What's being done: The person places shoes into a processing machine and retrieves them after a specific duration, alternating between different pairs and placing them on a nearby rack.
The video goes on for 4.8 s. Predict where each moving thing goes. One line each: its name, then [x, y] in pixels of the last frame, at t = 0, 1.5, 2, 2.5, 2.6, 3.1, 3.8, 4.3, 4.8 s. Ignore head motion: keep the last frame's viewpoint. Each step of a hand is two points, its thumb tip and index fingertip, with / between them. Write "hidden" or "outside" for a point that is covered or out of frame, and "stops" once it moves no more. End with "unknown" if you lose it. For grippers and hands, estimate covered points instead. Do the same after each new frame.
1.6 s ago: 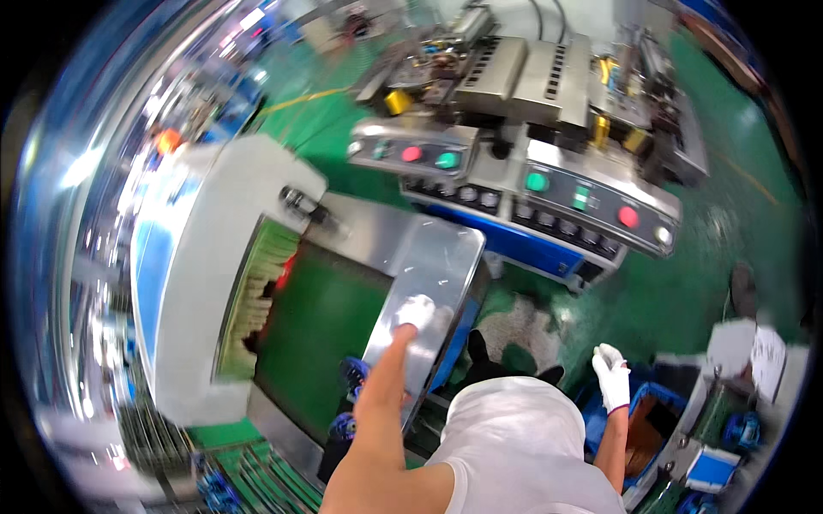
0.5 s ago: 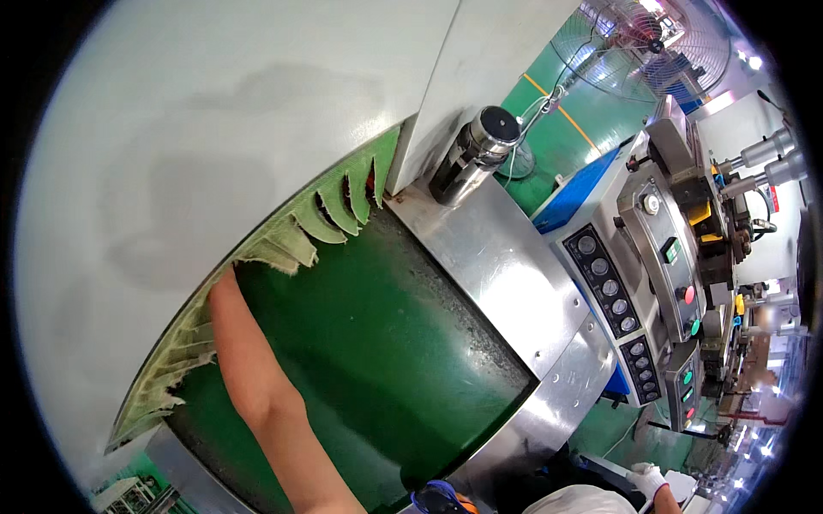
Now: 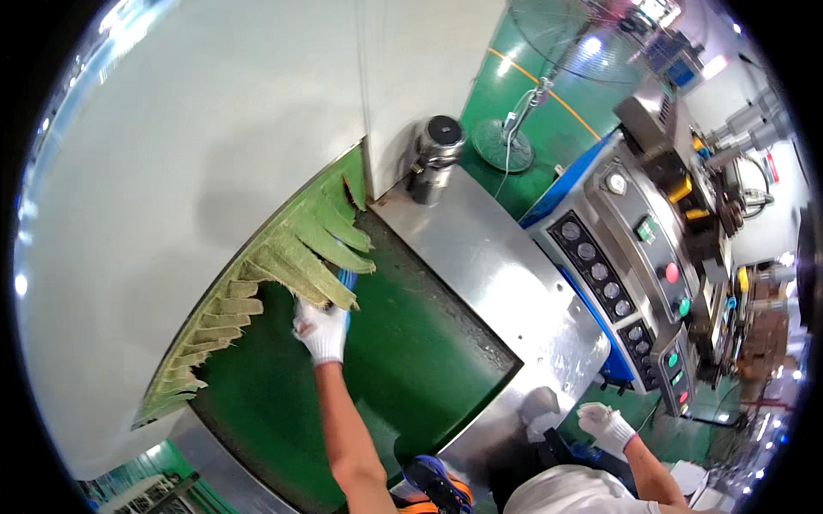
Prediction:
black and blue sneaker: [342, 283] [714, 416] [737, 308] [722, 293] [726, 288] [747, 300] stops
black and blue sneaker: hidden [713, 289] [681, 360] [537, 343] [524, 366] [551, 360] stops
black and blue sneaker: hidden hidden hidden hidden hidden hidden hidden [308, 293] [468, 396]
left hand: [337, 302]/[309, 292] [706, 285]/[706, 273] [673, 364]/[667, 345] [540, 362]/[508, 354] [532, 379]/[502, 373] [500, 339]/[487, 323] [227, 239]/[217, 237] [295, 272]/[266, 267] [467, 413]/[435, 391]
right hand: [581, 426]/[583, 416] [683, 439]/[681, 431] [722, 301]/[717, 303] [712, 290]/[714, 288] [710, 292]/[721, 284] [610, 377]/[629, 337] [556, 384]/[568, 360] [552, 379]/[561, 361] [563, 400]/[574, 362]

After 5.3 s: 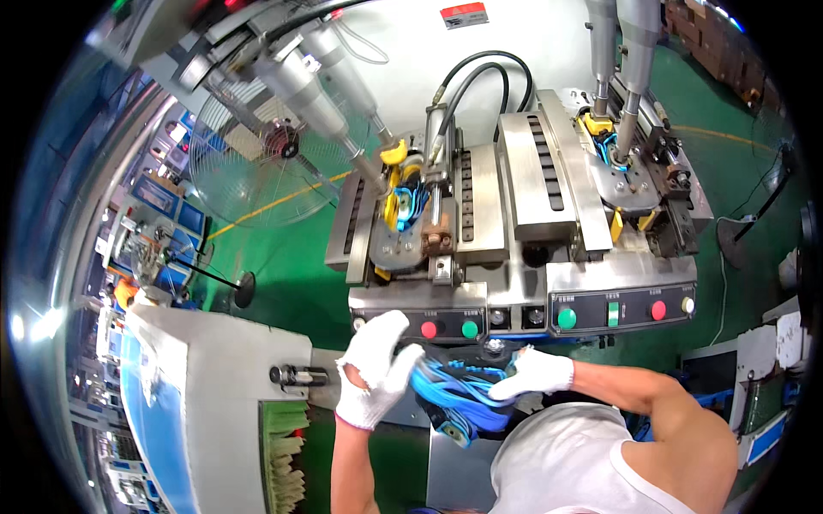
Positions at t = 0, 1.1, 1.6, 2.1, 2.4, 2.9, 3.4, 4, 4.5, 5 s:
black and blue sneaker: [441, 416] [441, 416] [441, 416] [441, 416] [441, 416] [456, 401] [510, 421] [723, 481] hidden hidden
black and blue sneaker: [463, 392] [407, 216] [417, 205] [425, 186] [385, 214] stops
black and blue sneaker: [409, 203] [352, 289] [424, 462] [434, 450] [436, 453] [448, 433] [479, 417] [723, 415] [775, 375] [783, 390]
left hand: [417, 351]/[406, 322] [355, 318]/[324, 306] [436, 481]/[413, 494] [455, 450]/[437, 464] [462, 451]/[443, 464] [469, 448]/[440, 451] [485, 441]/[463, 430] [707, 445]/[711, 414] [770, 398]/[779, 365] [417, 459]/[412, 457]
right hand: [498, 398]/[491, 374] [431, 239]/[432, 238] [407, 206]/[415, 202] [407, 164]/[413, 170] [431, 307]/[419, 266] [468, 432]/[480, 411] [510, 446]/[528, 427] [697, 496]/[696, 499] unknown

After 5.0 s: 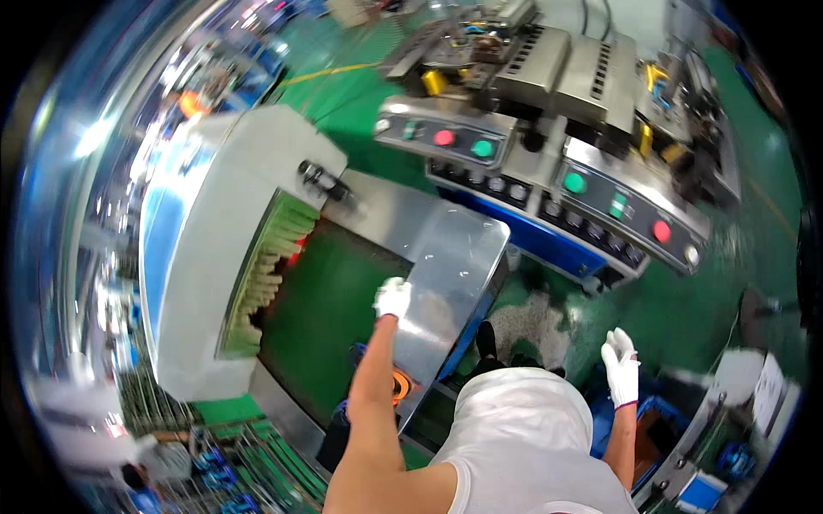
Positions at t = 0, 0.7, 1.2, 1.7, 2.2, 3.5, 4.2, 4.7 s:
black and blue sneaker: [660, 90] hidden hidden hidden hidden [658, 120] [611, 154] [431, 267]
black and blue sneaker: hidden hidden hidden hidden [284, 309] [725, 267] [711, 97] [669, 118]
left hand: [406, 283]/[402, 283] [334, 278]/[326, 268] [277, 318]/[275, 324] [283, 326]/[281, 328] [300, 327]/[296, 326] [672, 140]/[656, 121] [576, 159]/[574, 153] [433, 286]/[410, 281]
right hand: [605, 348]/[617, 329] [429, 290]/[427, 272] [374, 292]/[368, 283] [377, 295]/[371, 286] [382, 296]/[372, 285] [691, 305]/[696, 300] [690, 137]/[689, 140] [667, 128]/[672, 131]

